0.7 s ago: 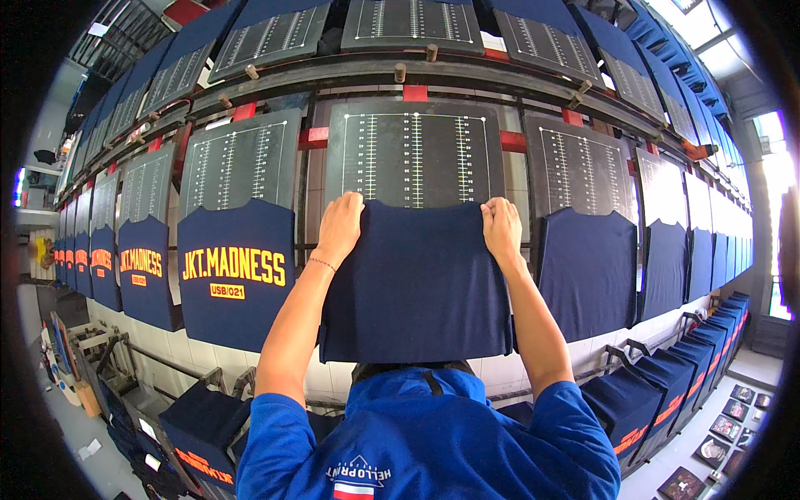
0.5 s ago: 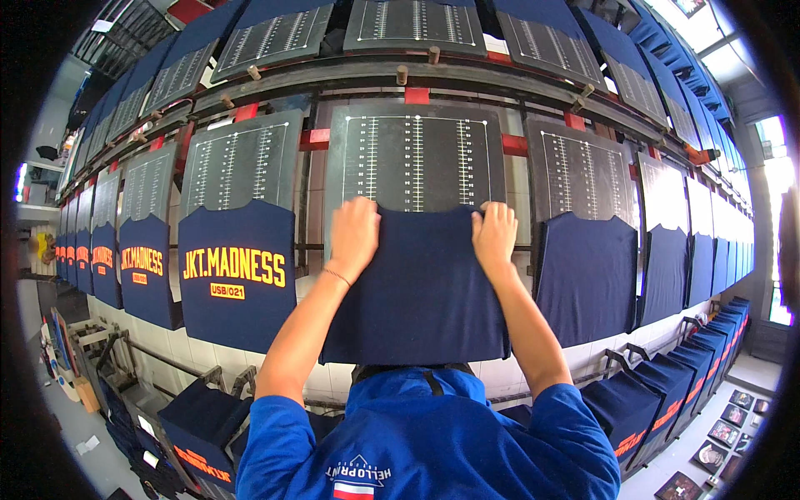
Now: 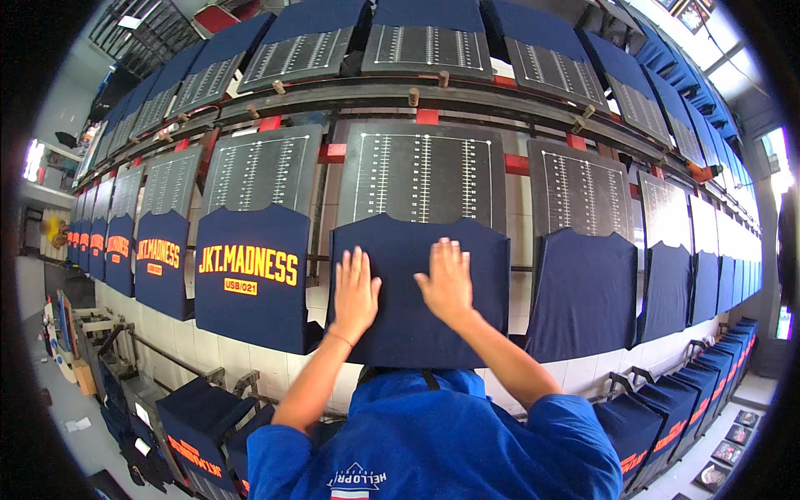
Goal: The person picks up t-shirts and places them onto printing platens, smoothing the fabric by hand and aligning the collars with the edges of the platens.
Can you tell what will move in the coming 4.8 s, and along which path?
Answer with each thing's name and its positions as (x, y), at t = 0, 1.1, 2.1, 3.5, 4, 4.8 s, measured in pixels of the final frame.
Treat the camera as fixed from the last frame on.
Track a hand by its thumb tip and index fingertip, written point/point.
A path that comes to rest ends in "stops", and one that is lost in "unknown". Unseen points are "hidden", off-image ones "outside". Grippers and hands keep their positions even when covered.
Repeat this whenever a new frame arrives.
navy printed t-shirt: (250, 275) (229, 285) (175, 281) (243, 294) (229, 282) (231, 274)
left hand: (374, 280)/(360, 255) (207, 338)/(218, 339) (161, 329)/(156, 318) (209, 313)/(203, 296) (215, 240)/(215, 236) (219, 223)/(217, 219)
right hand: (421, 270)/(443, 240) (216, 372)/(225, 365) (312, 302)/(308, 295) (328, 327)/(345, 327) (300, 243)/(313, 240) (307, 224)/(317, 221)

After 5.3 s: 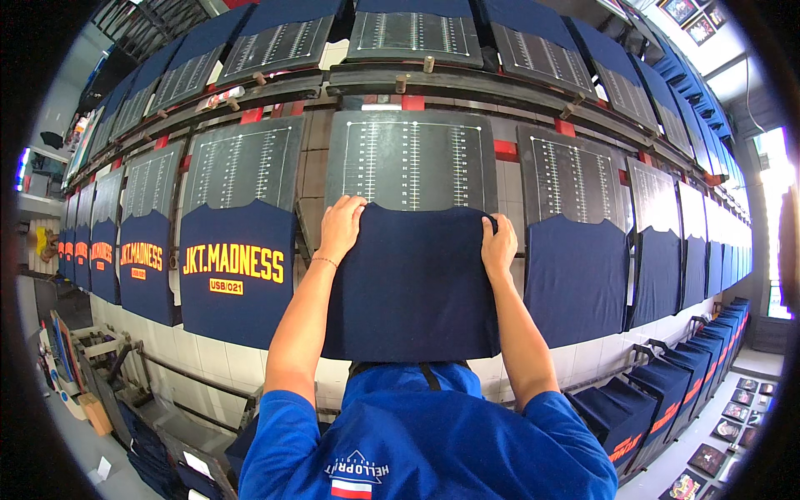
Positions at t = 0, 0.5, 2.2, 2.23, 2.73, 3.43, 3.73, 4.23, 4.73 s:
navy printed t-shirt: (235, 272) (235, 272) (139, 188) (125, 187) (193, 264) (243, 262) (241, 270) (236, 282) (237, 277)
left hand: (361, 207)/(362, 205) (371, 258)/(362, 235) (147, 247)/(149, 239) (127, 240)/(127, 230) (156, 333)/(153, 326) (187, 312)/(192, 310) (190, 311)/(190, 310) (194, 282)/(194, 275) (204, 220)/(203, 218)
right hand: (487, 218)/(492, 218) (429, 258)/(441, 229) (111, 80)/(114, 90) (109, 61)/(113, 69) (289, 289)/(282, 277) (308, 333)/(322, 328) (303, 320)/(321, 313) (280, 282)/(308, 276) (277, 216)/(288, 215)

